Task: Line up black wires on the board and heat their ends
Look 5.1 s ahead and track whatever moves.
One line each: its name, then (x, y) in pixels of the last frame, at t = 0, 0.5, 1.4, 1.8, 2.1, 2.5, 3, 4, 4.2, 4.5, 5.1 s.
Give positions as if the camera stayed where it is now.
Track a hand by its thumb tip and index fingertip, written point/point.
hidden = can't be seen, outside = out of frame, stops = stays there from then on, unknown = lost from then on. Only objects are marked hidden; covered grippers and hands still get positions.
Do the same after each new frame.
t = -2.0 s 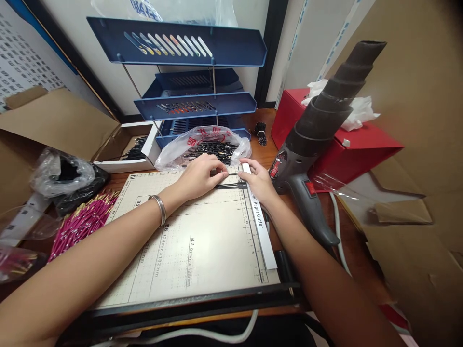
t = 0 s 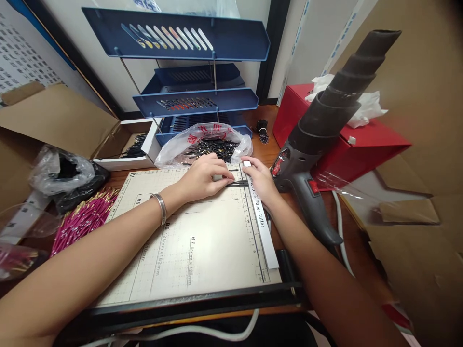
left hand: (234, 178)/(233, 184) (232, 180)/(232, 185) (227, 175)/(225, 177) (228, 173)/(225, 177) (228, 174)/(225, 177) (229, 174)/(225, 176) (229, 174)/(225, 176) (230, 172)/(227, 175) (229, 169)/(227, 172) stops

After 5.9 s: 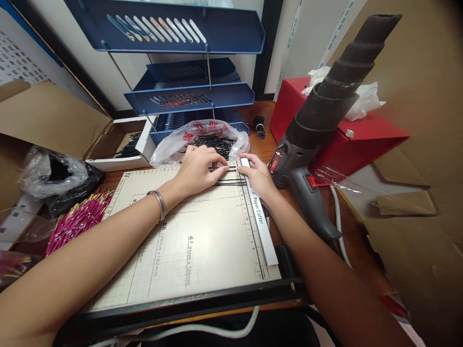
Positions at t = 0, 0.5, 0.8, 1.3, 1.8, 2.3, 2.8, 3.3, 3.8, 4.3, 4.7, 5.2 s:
left hand: (228, 166)/(225, 168) (229, 171)/(225, 173) (230, 170)/(225, 173) (229, 170)/(225, 171) (232, 178)/(231, 178) (229, 178)/(229, 180) (229, 177)/(228, 177) (226, 175)/(227, 177) stops

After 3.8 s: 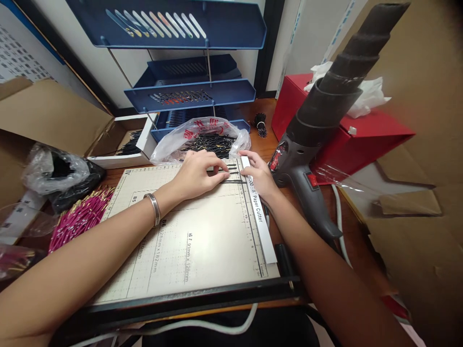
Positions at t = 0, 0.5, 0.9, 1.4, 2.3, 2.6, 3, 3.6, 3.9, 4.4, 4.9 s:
left hand: (228, 174)/(226, 175) (225, 171)/(222, 175) (226, 171)/(222, 175) (228, 171)/(223, 175) (229, 177)/(226, 181) (230, 181)/(226, 185) (229, 180)/(224, 184) (228, 177)/(224, 182) (228, 180)/(224, 182) (227, 177)/(223, 180) (227, 176)/(223, 179)

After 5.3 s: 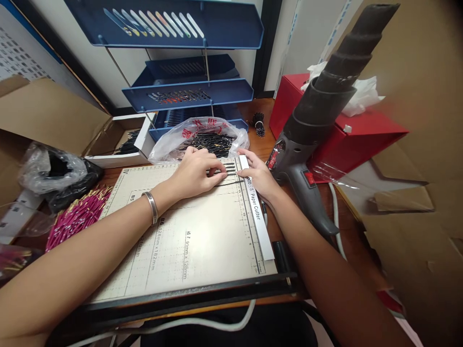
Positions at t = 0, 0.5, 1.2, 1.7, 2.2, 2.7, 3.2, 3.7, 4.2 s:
left hand: (227, 174)/(223, 178) (227, 175)/(223, 178) (228, 174)/(224, 177) (228, 174)/(224, 177) (227, 174)/(223, 178) (233, 183)/(227, 185) (228, 179)/(224, 183) stops

